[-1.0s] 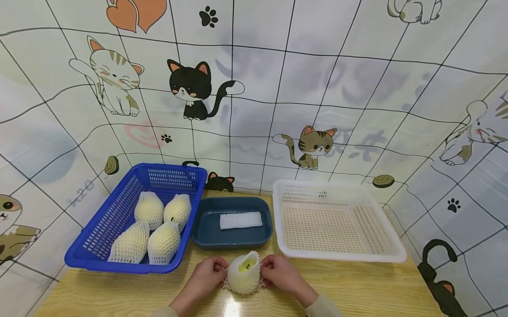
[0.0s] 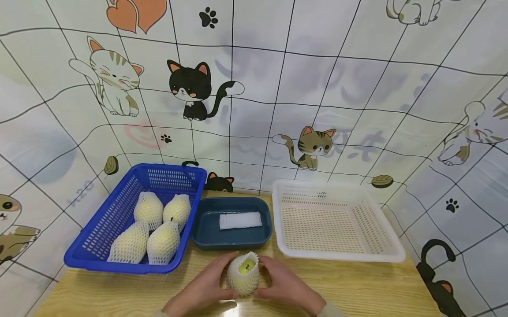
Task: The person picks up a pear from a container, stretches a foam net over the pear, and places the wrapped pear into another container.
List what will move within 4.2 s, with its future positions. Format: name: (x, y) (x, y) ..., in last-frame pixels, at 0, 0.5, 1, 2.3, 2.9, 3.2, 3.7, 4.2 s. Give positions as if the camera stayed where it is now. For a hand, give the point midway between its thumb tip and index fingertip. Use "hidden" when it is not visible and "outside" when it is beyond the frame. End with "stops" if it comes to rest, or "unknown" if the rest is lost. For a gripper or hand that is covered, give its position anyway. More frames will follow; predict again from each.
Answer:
yellow pear in white foam net: (243, 275) (243, 274) (245, 263) (241, 247) (242, 246) (247, 248) (249, 247) (253, 245)
left hand: (241, 273) (244, 273) (242, 263) (238, 244) (239, 243) (244, 243) (245, 244) (240, 245)
right hand: (256, 275) (252, 277) (256, 266) (260, 264) (259, 268) (266, 240) (260, 240) (261, 237)

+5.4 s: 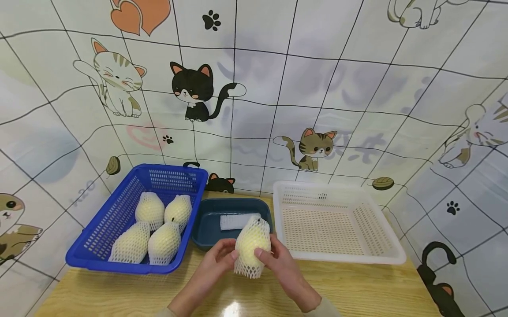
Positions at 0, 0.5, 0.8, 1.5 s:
yellow pear in white foam net: (253, 247) (248, 246) (248, 246) (219, 232)
left hand: (241, 246) (242, 242) (243, 244) (221, 229)
right hand: (260, 240) (259, 239) (258, 241) (270, 235)

